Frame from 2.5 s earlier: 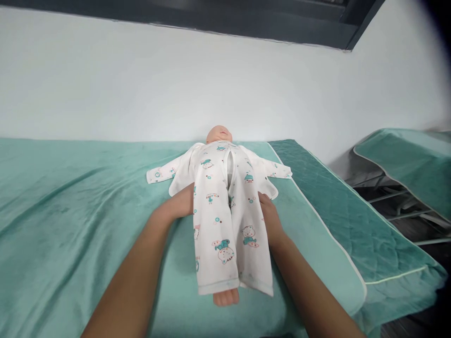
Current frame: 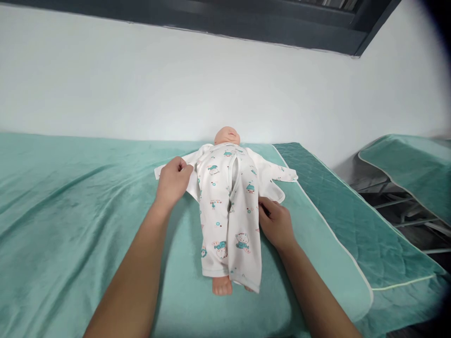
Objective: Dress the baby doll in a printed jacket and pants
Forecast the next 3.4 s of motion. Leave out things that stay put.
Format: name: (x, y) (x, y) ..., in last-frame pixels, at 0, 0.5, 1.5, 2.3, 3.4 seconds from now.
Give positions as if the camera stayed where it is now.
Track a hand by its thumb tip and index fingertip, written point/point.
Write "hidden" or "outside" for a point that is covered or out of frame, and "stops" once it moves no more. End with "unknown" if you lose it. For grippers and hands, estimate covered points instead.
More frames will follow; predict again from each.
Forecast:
white printed baby jacket: (230, 163) (229, 169) (229, 170) (225, 180) (226, 180)
left hand: (189, 169)/(185, 174) (218, 183)/(203, 183) (224, 176)/(228, 170) (213, 140)/(210, 143) (224, 138)/(222, 141)
right hand: (258, 204)/(250, 203) (277, 190)/(280, 186) (250, 154)/(250, 166) (237, 141)/(235, 144) (231, 143)/(228, 148)

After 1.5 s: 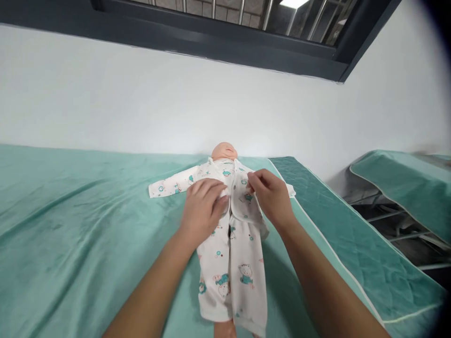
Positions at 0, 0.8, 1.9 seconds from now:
white printed baby jacket: (229, 189) (224, 198) (225, 197)
left hand: (225, 196)/(229, 190) (213, 158)/(210, 159) (224, 155)/(222, 158)
right hand: (251, 174)/(252, 185) (236, 158)/(235, 161) (231, 161)/(228, 165)

